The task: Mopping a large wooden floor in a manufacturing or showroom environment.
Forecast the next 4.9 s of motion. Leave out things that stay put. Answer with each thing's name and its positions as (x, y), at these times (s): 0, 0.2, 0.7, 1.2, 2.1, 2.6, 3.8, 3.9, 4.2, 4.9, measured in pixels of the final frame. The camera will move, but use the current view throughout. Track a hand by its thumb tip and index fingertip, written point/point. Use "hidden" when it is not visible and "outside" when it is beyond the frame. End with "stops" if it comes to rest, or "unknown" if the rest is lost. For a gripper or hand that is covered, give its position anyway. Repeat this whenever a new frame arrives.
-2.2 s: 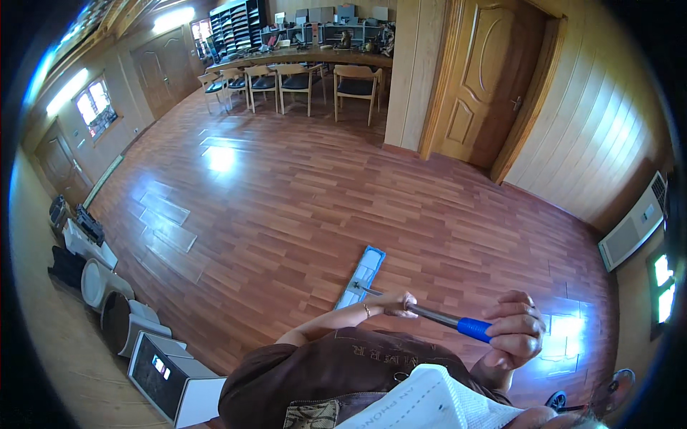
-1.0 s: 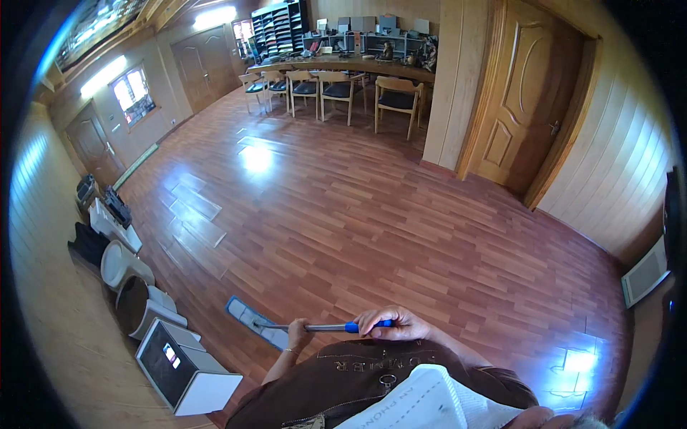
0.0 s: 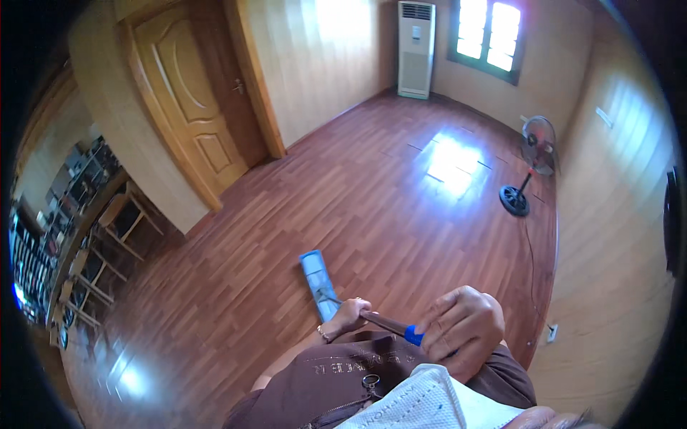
blue flat mop with metal handle: (321, 293) (344, 293) (265, 321) (216, 391) outside (216, 370) (426, 247) (426, 236) (415, 206) (475, 193)
left hand: (376, 314)/(364, 315) (384, 323)/(385, 319) (321, 330)/(319, 328) (274, 364)/(268, 373) (284, 424)/outside (283, 369)/(274, 378) (439, 302)/(432, 301) (440, 290)/(433, 289) (429, 260)/(424, 257) (489, 272)/(488, 271)
right hand: (450, 387)/(441, 368) (432, 415)/(435, 387) (348, 405)/(343, 390) (304, 396)/(288, 392) (273, 416)/(279, 413) (304, 388)/(305, 388) (513, 344)/(516, 344) (517, 314)/(514, 322) (492, 272)/(492, 275) (567, 242)/(564, 260)

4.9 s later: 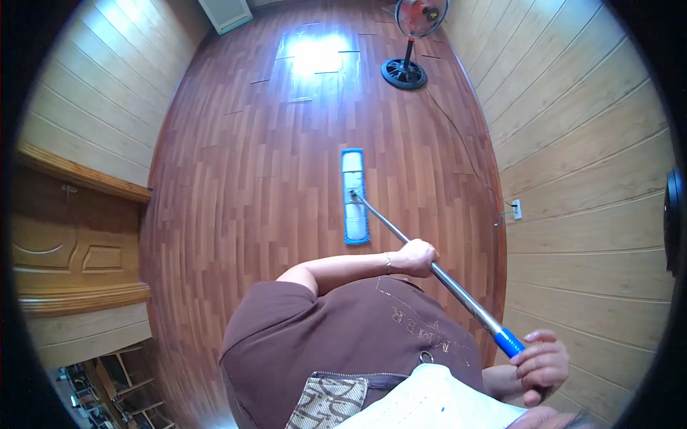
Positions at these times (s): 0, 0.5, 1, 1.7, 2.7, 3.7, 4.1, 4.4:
blue flat mop with metal handle: (355, 195) (386, 159) (321, 146) (288, 117) (321, 47) (267, 189) (267, 242) (261, 247)
left hand: (426, 270)/(425, 267) (451, 229)/(446, 227) (380, 178)/(374, 182) (369, 141)/(363, 149) (391, 76)/(391, 77) (316, 169)/(312, 172) (309, 206)/(285, 209) (355, 196)/(309, 196)
right hand: (527, 405)/(526, 384) (566, 320)/(557, 305) (507, 191)/(497, 177) (468, 47)/(461, 58) (457, 20)/(451, 21) (384, 60)/(377, 59) (392, 99)/(365, 106) (367, 196)/(345, 199)

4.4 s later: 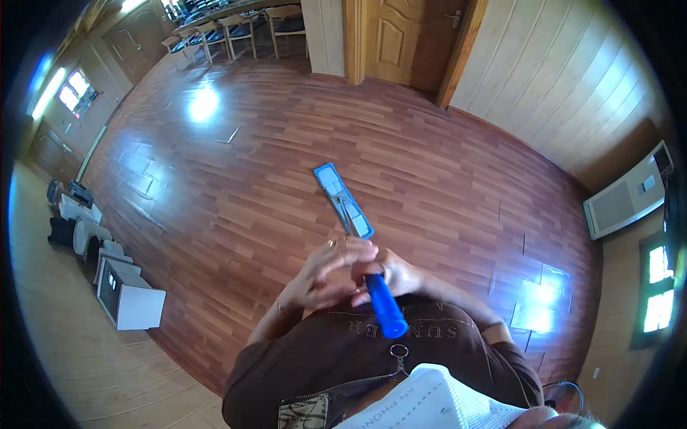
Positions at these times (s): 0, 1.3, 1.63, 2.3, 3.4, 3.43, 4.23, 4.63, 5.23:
blue flat mop with metal handle: (341, 199) (473, 152) (518, 179) (517, 203) (319, 271) (317, 268) (377, 183) (450, 209) (462, 275)
left hand: (355, 294)/(370, 255) (452, 230)/(448, 215) (484, 229)/(486, 214) (486, 209)/(485, 198) (435, 413)/outside (429, 416)/outside (360, 292)/(351, 282) (412, 274)/(408, 266) (400, 273)/(396, 267)
right hand: (359, 307)/(364, 287) (424, 199)/(427, 198) (470, 214)/(473, 214) (458, 233)/(463, 231) (332, 344)/(328, 338) (328, 343)/(326, 337) (346, 222)/(349, 221) (412, 218)/(414, 221) (423, 258)/(430, 256)

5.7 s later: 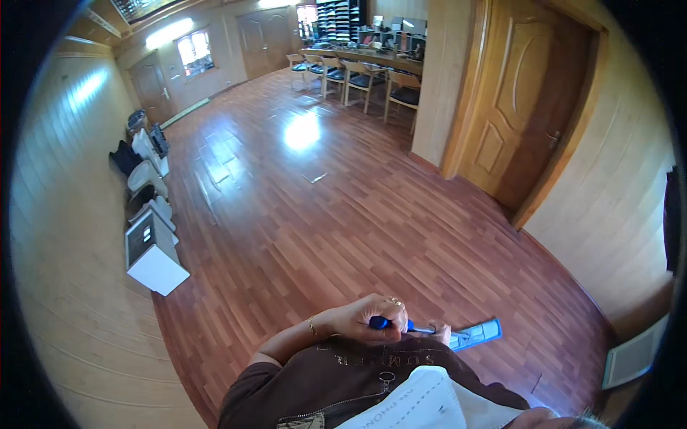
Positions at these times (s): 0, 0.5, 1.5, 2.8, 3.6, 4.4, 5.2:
blue flat mop with metal handle: (462, 338) (395, 231) (317, 209) (420, 275) (344, 223) (259, 178) (235, 190)
left hand: (397, 340)/(395, 335) (372, 286)/(365, 276) (314, 284)/(295, 270) (342, 244)/(340, 238) (263, 227)/(259, 222) (244, 205)/(235, 204) (234, 192)/(208, 181)
right hand: (421, 331)/(427, 328) (362, 280)/(361, 276) (294, 280)/(294, 277) (412, 297)/(414, 296) (337, 259)/(342, 258) (261, 239)/(263, 235) (245, 266)/(244, 264)

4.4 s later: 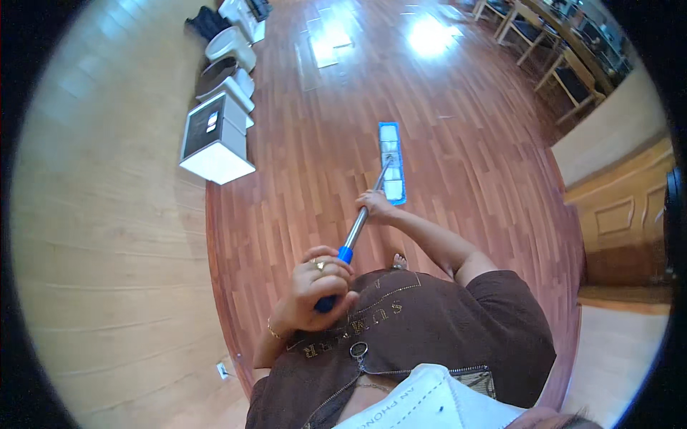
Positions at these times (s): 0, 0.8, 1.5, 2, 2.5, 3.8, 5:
blue flat mop with metal handle: (391, 162) (347, 201) (379, 100) (340, 85) (336, 137) (284, 100) (291, 191)
left hand: (357, 295)/(343, 294) (354, 418)/(306, 399) (410, 166)/(397, 134) (145, 148)/(183, 189) (180, 89)/(174, 146) (137, 162)/(140, 209) (136, 380)/(131, 384)
right hand: (357, 220)/(361, 215) (326, 293)/(325, 286) (371, 152)/(374, 145) (440, 178)/(431, 178) (523, 309)/(522, 309) (453, 231)/(460, 225) (442, 301)/(434, 302)

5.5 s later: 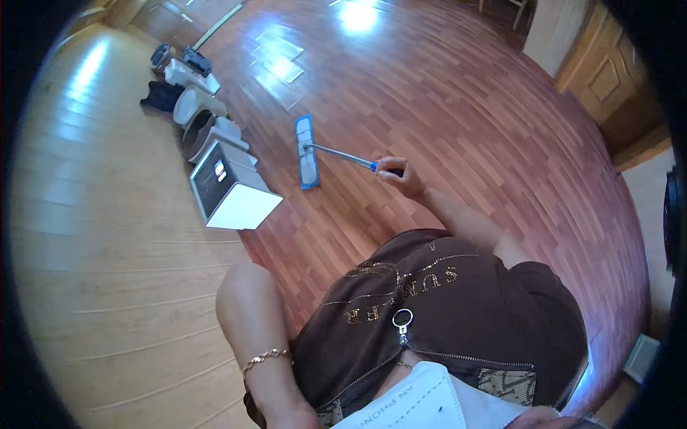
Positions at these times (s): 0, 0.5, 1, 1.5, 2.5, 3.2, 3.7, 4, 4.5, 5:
blue flat mop with metal handle: (308, 149) (342, 168) (375, 184) (323, 203) (283, 316) (338, 367) (336, 280) (385, 225) (415, 245) (368, 269)
left hand: outside outside (382, 247)/(399, 226) (390, 215)/(398, 198) (347, 258)/(343, 268) (385, 307)/(377, 313) (402, 242)/(396, 247) (439, 223)/(438, 222) (431, 254)/(427, 237) (249, 383)/(250, 369)
right hand: (380, 175)/(381, 175) (516, 184)/(513, 188) (610, 164)/(595, 171) (517, 250)/(507, 251) (400, 298)/(400, 289) (415, 297)/(422, 290) (523, 296)/(521, 285) (546, 341)/(554, 324) (415, 342)/(408, 326) (349, 268)/(360, 261)

